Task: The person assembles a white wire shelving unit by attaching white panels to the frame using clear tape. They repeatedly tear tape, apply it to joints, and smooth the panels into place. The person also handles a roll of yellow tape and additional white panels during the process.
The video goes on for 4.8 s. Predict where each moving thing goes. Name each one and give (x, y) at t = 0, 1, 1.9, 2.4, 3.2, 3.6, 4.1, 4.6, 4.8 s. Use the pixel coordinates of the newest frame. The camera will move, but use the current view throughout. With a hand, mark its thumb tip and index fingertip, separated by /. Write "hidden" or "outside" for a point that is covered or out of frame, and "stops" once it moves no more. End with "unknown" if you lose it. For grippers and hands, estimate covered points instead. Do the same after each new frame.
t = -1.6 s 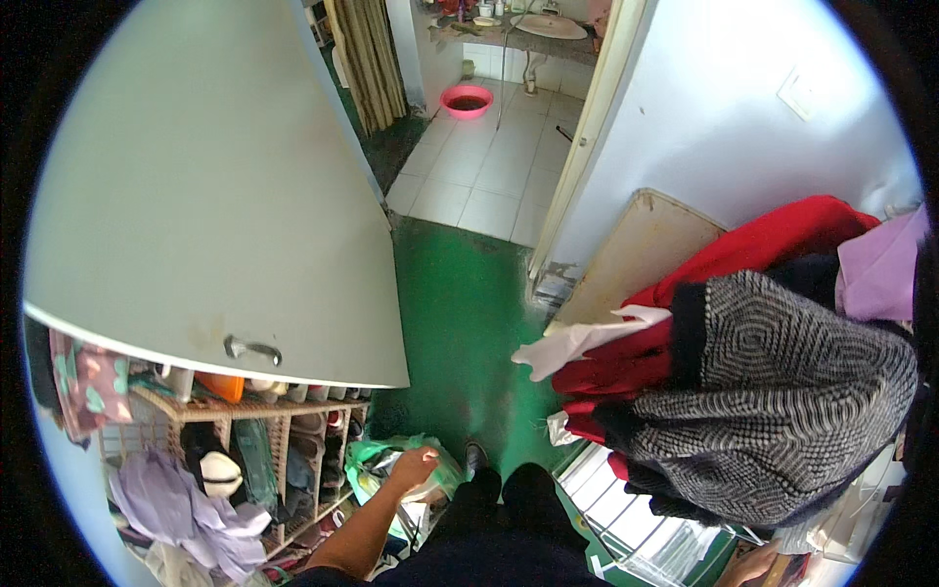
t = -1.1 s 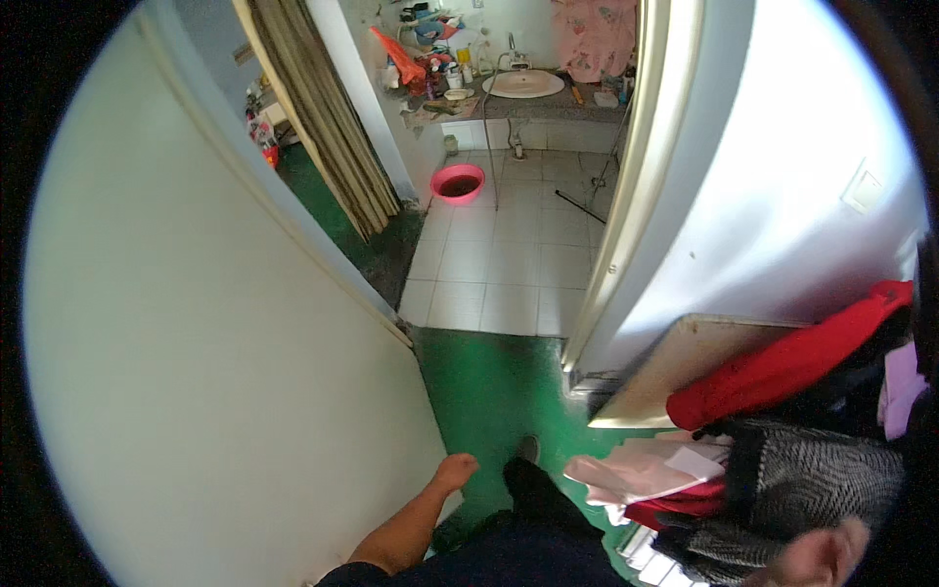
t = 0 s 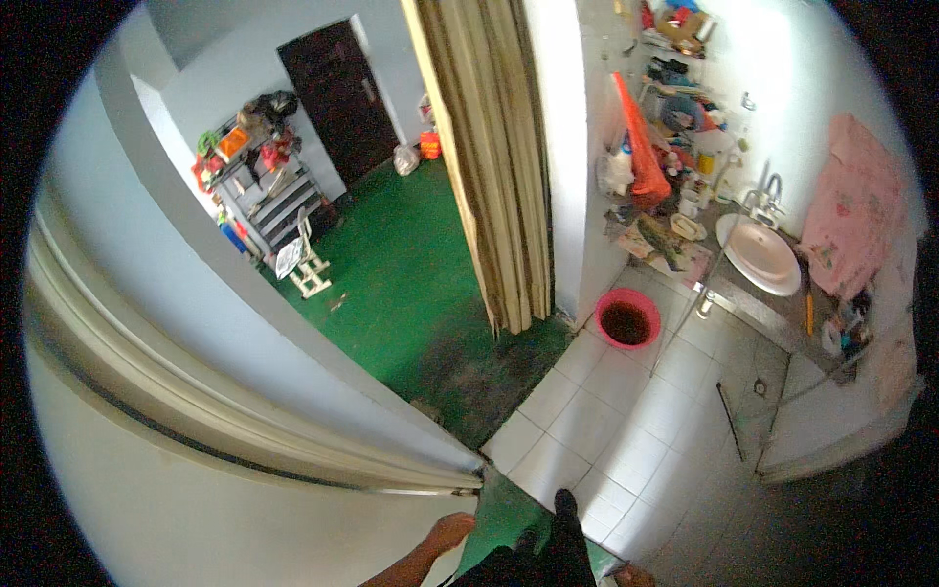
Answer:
pale grey door with metal handle: (220, 521) (220, 521) (254, 578) (260, 573) outside stops
left hand: (471, 528)/(471, 525) outside outside outside outside unknown
right hand: (616, 577)/(622, 576) (590, 474)/(596, 473) (441, 559)/(446, 556) outside outside outside unknown

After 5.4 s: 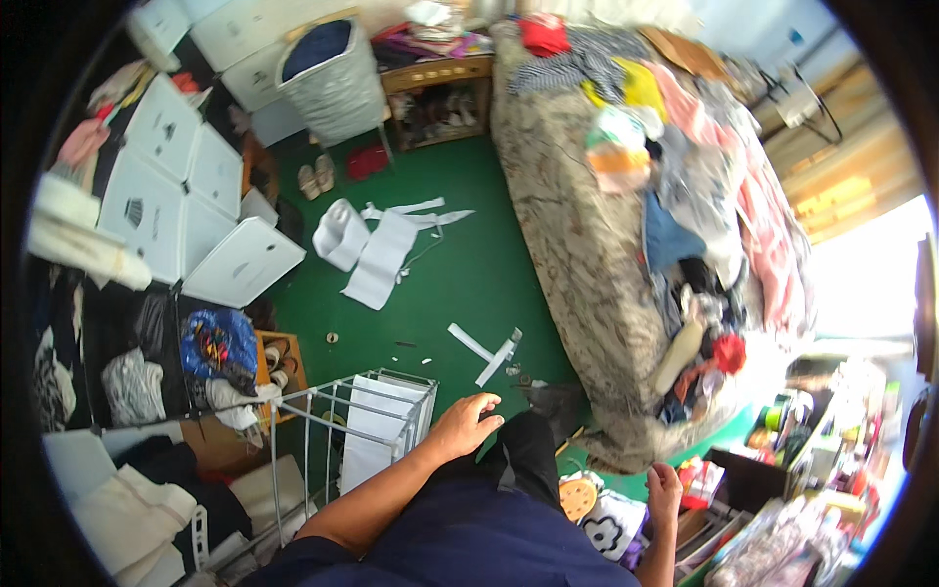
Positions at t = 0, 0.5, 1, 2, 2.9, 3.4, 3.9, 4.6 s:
yellowish roll of clear packing tape: (441, 435) (441, 435) (441, 435) (441, 435) (441, 435) (441, 435) (441, 435) (476, 364)
left hand: (501, 420)/(496, 403) (424, 317)/(414, 311) (347, 401)/(317, 418) (368, 439)/(358, 455) (565, 295)/(569, 299) (548, 302)/(551, 307) (503, 322)/(504, 332) (488, 353)/(495, 376)
right hand: (652, 474)/(655, 470) (577, 258)/(577, 253) (464, 151)/(462, 152) (338, 201)/(334, 203) (382, 248)/(376, 251) (434, 302)/(429, 307) (461, 399)/(456, 404) (466, 356)/(459, 355)

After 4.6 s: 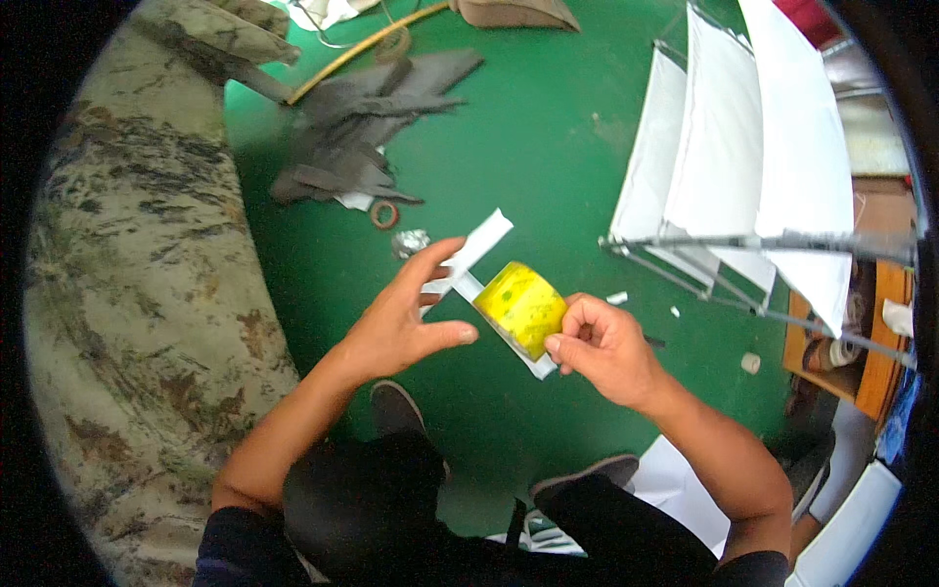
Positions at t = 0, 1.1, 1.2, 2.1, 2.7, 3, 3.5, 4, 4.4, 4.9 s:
yellowish roll of clear packing tape: (521, 308) (614, 367) (611, 366) (610, 349) (617, 363) (616, 361) (595, 381) (591, 386) (582, 395) (578, 393)
left hand: (470, 339)/(459, 249) (601, 334)/(592, 329) (598, 323)/(592, 328) (584, 288)/(607, 323) (598, 320)/(600, 309) (597, 302)/(600, 308) (575, 300)/(576, 334) (571, 303)/(574, 339) (572, 315)/(570, 355) (568, 317)/(566, 365)
right hand: (548, 337)/(568, 341) (624, 374)/(605, 363) (625, 371)/(603, 360) (631, 364)/(606, 358) (631, 362)/(610, 369) (639, 370)/(630, 355) (632, 382)/(635, 376) (631, 389)/(635, 379) (620, 401)/(627, 393) (618, 402)/(624, 393)

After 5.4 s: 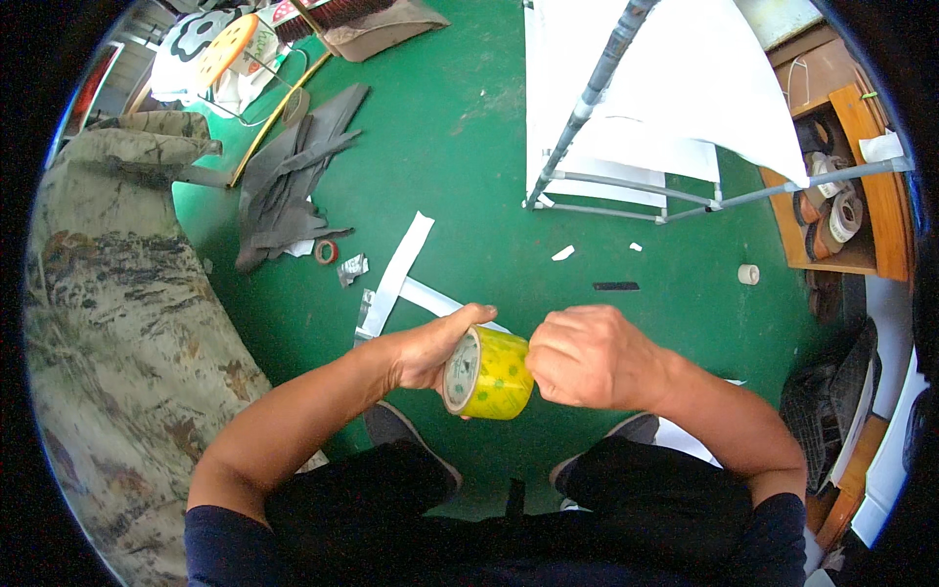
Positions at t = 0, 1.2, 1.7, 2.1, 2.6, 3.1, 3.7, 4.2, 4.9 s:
yellowish roll of clear packing tape: (489, 373) (520, 312) (506, 319) (507, 358) (486, 324) (472, 311) (452, 292) (472, 299) (585, 307)
left hand: (492, 306)/(514, 357) (516, 338)/(505, 311) (508, 339)/(496, 313) (507, 374)/(497, 352) (456, 335)/(460, 330) (439, 262)/(475, 277) (413, 236)/(454, 280) (424, 245)/(484, 278) (574, 345)/(582, 264)
right hand: (543, 371)/(559, 366) (559, 315)/(570, 311) (567, 297)/(558, 301) (536, 358)/(545, 354) (609, 281)/(610, 292) (625, 265)/(619, 261) (607, 289)/(593, 256) (614, 288)/(625, 281) (647, 314)/(666, 311)

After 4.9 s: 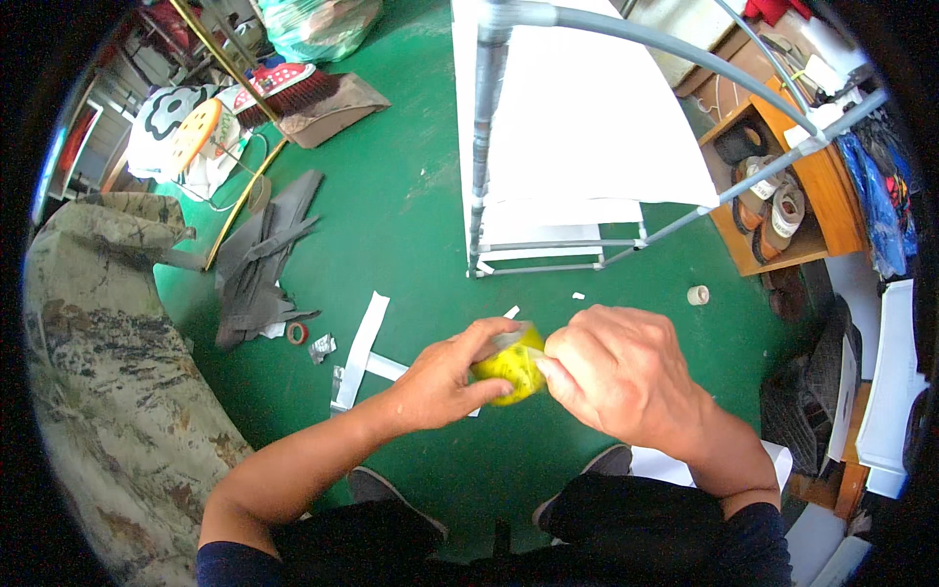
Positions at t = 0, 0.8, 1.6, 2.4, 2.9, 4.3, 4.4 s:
yellowish roll of clear packing tape: (509, 364) (519, 326) (544, 244) (359, 458) (338, 342) hidden hidden
left hand: (511, 396)/(511, 325) (474, 342)/(480, 294) (464, 419)/(497, 395) outside (359, 366)/(356, 359) (524, 252)/(523, 267) (515, 246)/(514, 261)
right hand: (555, 362)/(568, 358) (727, 234)/(721, 245) (821, 327)/(812, 332) (855, 398)/(831, 420) (844, 372)/(821, 404) (744, 256)/(740, 259) (739, 250)/(734, 253)

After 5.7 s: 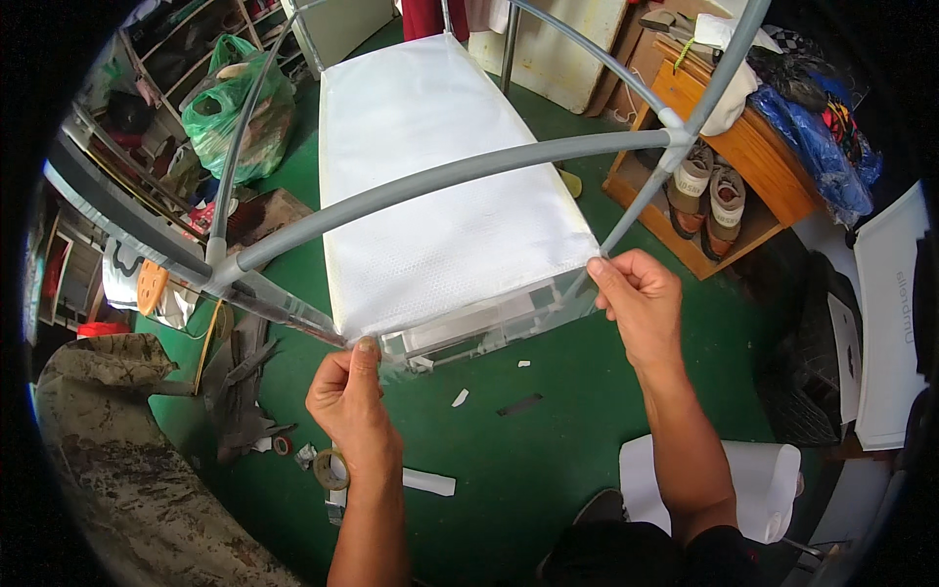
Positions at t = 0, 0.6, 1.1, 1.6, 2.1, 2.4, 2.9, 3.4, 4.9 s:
left hand: (363, 341)/(375, 364) (357, 338)/(370, 360) (359, 340)/(374, 362) (360, 334)/(376, 358) (359, 333)/(372, 354) (360, 330)/(380, 354) (363, 331)/(385, 358) (349, 336)/(374, 352) (368, 347)/(376, 334)
right hand: (593, 262)/(598, 278) (589, 258)/(598, 283) (592, 257)/(600, 284) (592, 255)/(603, 284) (590, 253)/(597, 287) (610, 276)/(625, 277) (538, 333)/(561, 273) (398, 384)/(369, 341) (527, 357)/(536, 306)

